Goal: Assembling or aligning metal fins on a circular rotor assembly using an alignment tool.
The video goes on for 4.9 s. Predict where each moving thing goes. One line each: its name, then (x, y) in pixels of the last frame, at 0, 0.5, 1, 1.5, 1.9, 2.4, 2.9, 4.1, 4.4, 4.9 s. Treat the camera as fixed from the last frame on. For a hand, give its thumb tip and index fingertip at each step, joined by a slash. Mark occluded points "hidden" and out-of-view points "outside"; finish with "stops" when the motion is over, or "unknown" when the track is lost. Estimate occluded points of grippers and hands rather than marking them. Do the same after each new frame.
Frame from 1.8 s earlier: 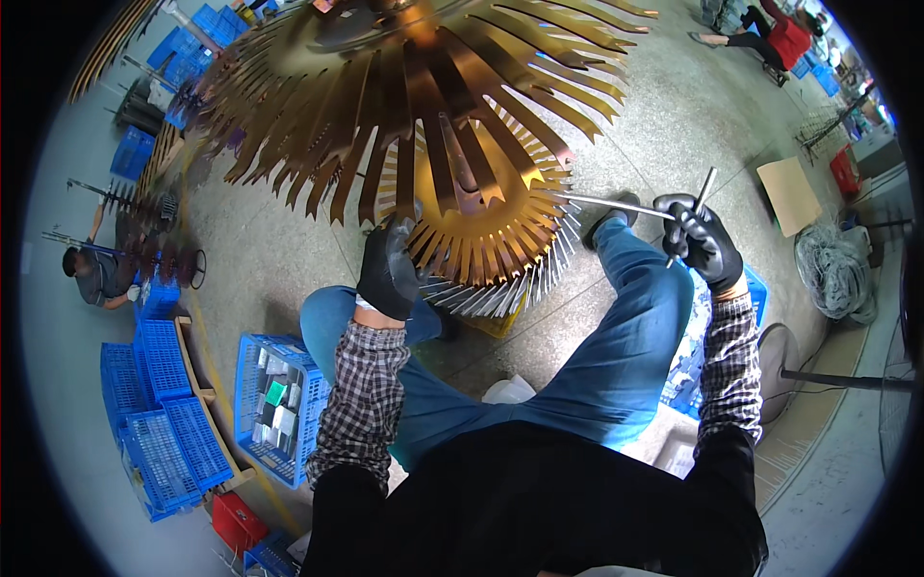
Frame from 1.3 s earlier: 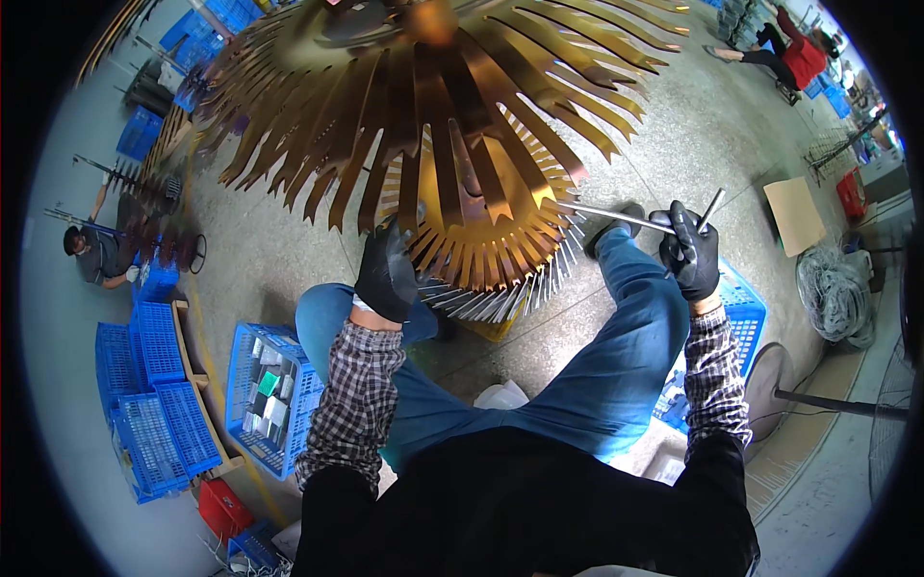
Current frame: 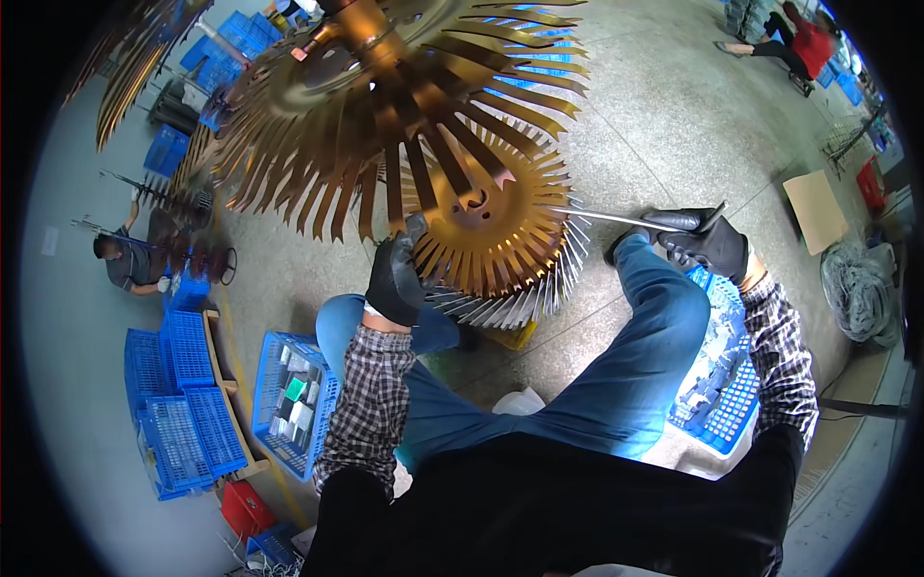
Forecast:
left hand: (418, 232)/(432, 223) (437, 253)/(437, 223) (423, 238)/(433, 227) (425, 241)/(426, 219) (440, 253)/(425, 220) (437, 246)/(433, 221) (449, 251)/(436, 224) stops

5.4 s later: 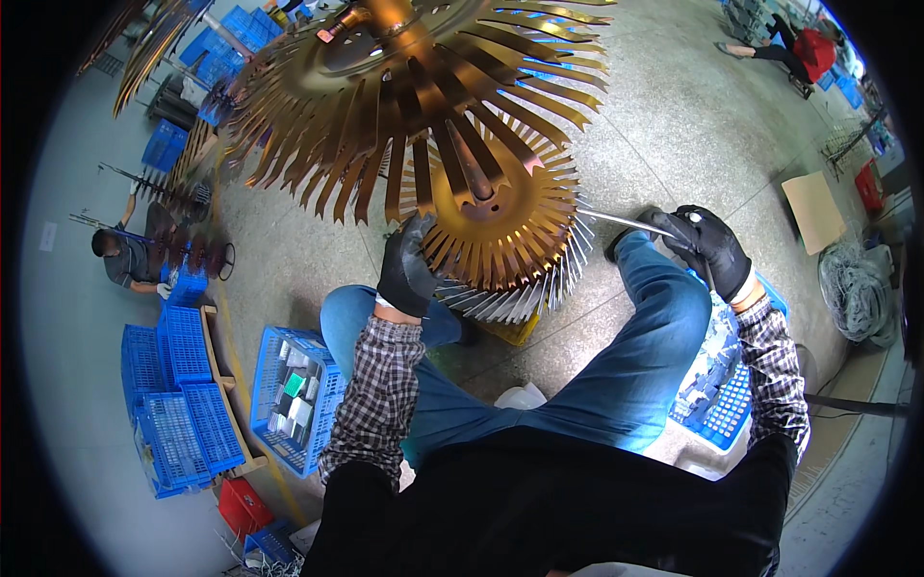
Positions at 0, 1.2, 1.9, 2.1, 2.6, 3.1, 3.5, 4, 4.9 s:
rotor assembly of gold finned discs on a shaft: (484, 190) (485, 191) (494, 185) (493, 187) (485, 194) (508, 185) (512, 185) (502, 188) (461, 185)
metal T-handle wrench: (648, 226) (651, 222) (654, 213) (656, 208) (668, 204) (695, 204) (699, 208) (677, 209) (652, 229)
left hand: (454, 248)/(438, 215) (457, 246)/(441, 211) (458, 226)/(458, 204) (445, 204)/(461, 200) (467, 247)/(495, 240) (525, 237)/(539, 240) (539, 245)/(542, 250) (530, 257)/(526, 238) (442, 248)/(461, 229)
right hand: (677, 251)/(660, 218) (682, 226)/(667, 229) (684, 208)/(672, 217) (686, 208)/(673, 215) (700, 187)/(690, 202) (721, 185)/(707, 202) (723, 195)/(708, 211) (699, 208)/(690, 233) (678, 233)/(658, 232)

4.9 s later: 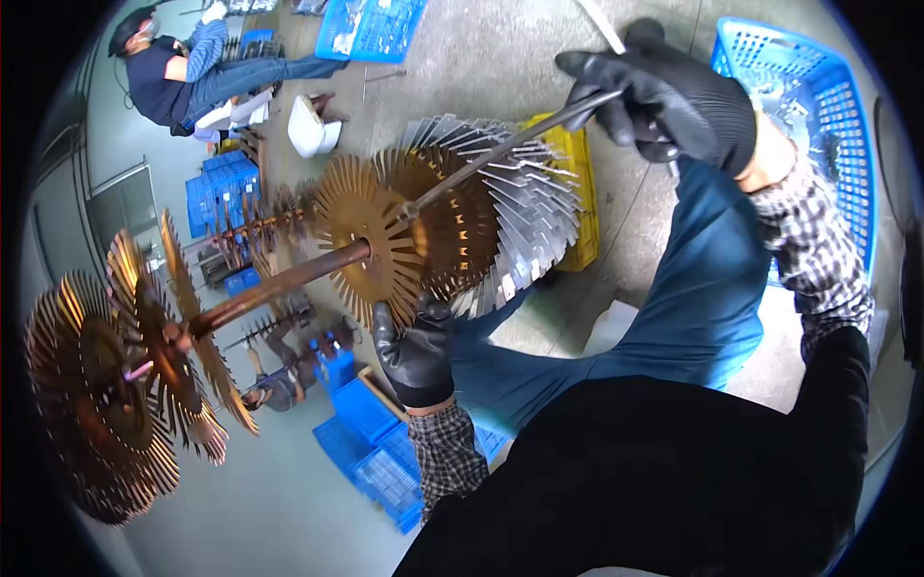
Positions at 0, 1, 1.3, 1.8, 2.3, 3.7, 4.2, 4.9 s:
metal T-handle wrench: (541, 127) (526, 176) (497, 154) (510, 137) (554, 90) (580, 62) (608, 38) (653, 40)
left hand: (386, 310)/(395, 275) (377, 318)/(387, 278) (384, 319)/(390, 282) (408, 294)/(414, 266) (408, 287)/(426, 262) (416, 291)/(434, 267) (369, 286)/(369, 262) (392, 280)/(391, 255)
right hand: (575, 105)/(564, 113) (565, 117)/(532, 77) (546, 125)/(513, 88) (547, 56)/(544, 80) (574, 32)/(585, 68) (606, 16)/(609, 47) outside/(626, 12) (667, 13)/(667, 34)

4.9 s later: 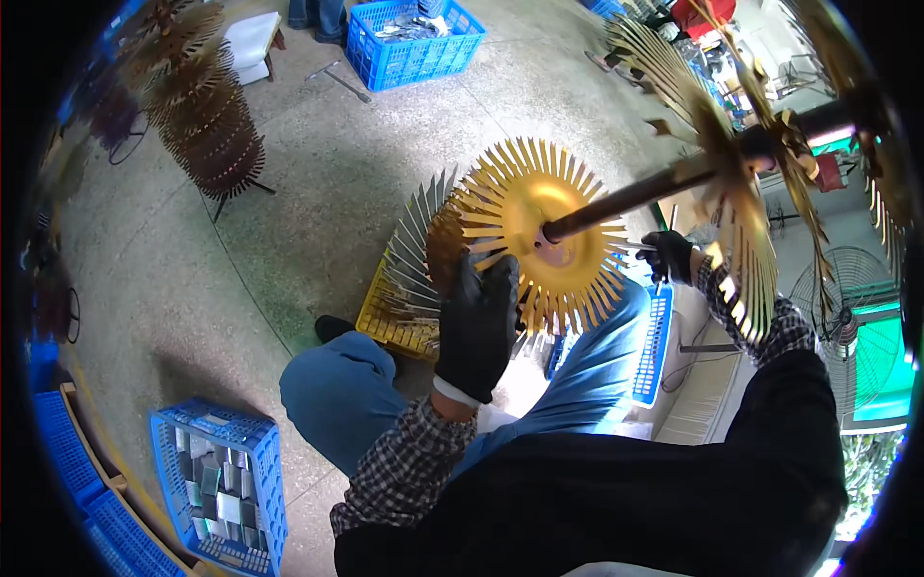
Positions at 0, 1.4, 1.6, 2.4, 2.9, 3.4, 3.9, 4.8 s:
rotor assembly of gold finned discs on a shaft: (552, 231) (516, 219) (534, 226) (519, 224) (512, 225) (527, 228) (503, 217) (487, 222)
metal T-handle wrench: (632, 245) (602, 241) (608, 230) (606, 229) (618, 237) (606, 235) (615, 239) (598, 258)
left hand: (515, 269)/(506, 246) (454, 294)/(464, 243) (480, 271)/(483, 242) (454, 227)/(478, 184) (470, 235)/(481, 190) (490, 221)/(510, 185) (495, 234)/(498, 204) (477, 243)/(485, 217)
right hand: (650, 241)/(644, 248) (633, 227)/(617, 251) (647, 216)/(629, 237) (636, 221)/(628, 237) (639, 228)/(632, 241) (634, 229)/(627, 245) (652, 236)/(639, 241) (635, 280)/(632, 258)

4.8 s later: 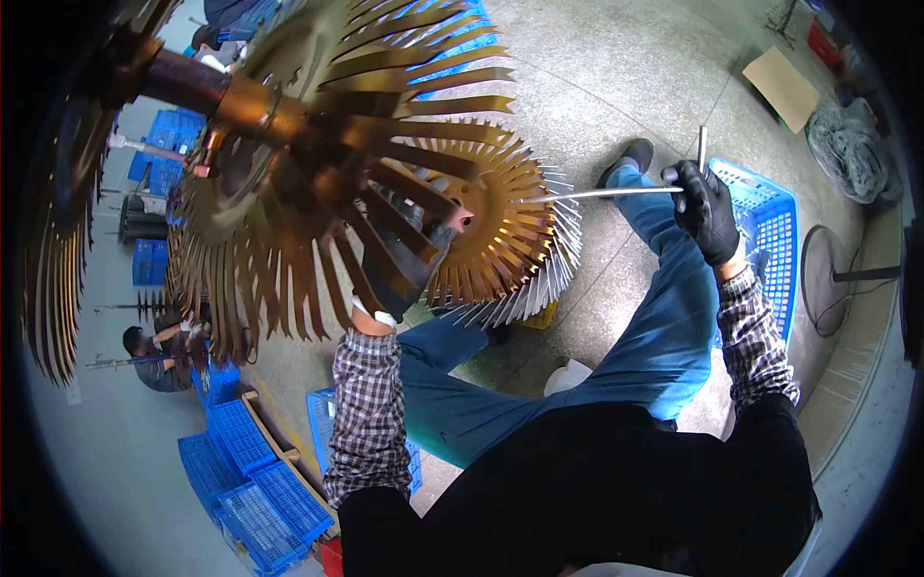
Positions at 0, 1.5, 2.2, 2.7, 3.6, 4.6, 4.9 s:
rotor assembly of gold finned discs on a shaft: (440, 213) (443, 198) (456, 206) (455, 209) (449, 195) (435, 205) (419, 203)
metal T-handle wrench: (624, 190) (599, 167) (609, 163) (624, 168) (614, 162) (678, 172) (650, 255)
left hand: (438, 234)/(436, 211) (473, 228)/(451, 194) (480, 230)/(431, 186) (489, 245)/(448, 199) (477, 235)/(449, 207) (457, 247)/(434, 200) (422, 249)/(409, 201)
right hand: (682, 205)/(670, 177) (655, 130)/(645, 155) (657, 133)/(657, 153) (664, 134)/(657, 161) (660, 131)/(653, 160) (699, 211)/(695, 203) (649, 274)/(638, 284)

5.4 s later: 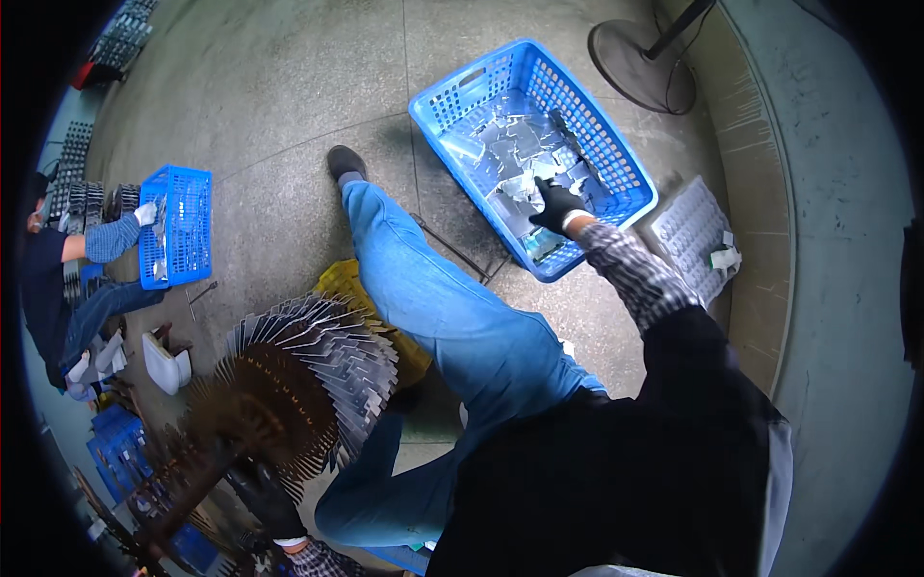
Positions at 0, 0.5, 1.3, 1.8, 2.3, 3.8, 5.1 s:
small stack of flat metal plates: hidden (531, 183) (314, 323) (288, 343) (301, 343) (320, 376) (303, 381)
left hand: (262, 470)/(234, 456) (264, 474)/(240, 463) (295, 473)/(260, 462) (327, 447)/(269, 429) (326, 446)/(270, 428) (323, 445)/(266, 427) (301, 425)/(272, 393)
right hand: (539, 211)/(538, 181) (545, 198)/(545, 187) (340, 341)/(340, 334) (308, 359)/(307, 346) (320, 364)/(321, 351) (335, 396)/(333, 381) (318, 397)/(308, 380)

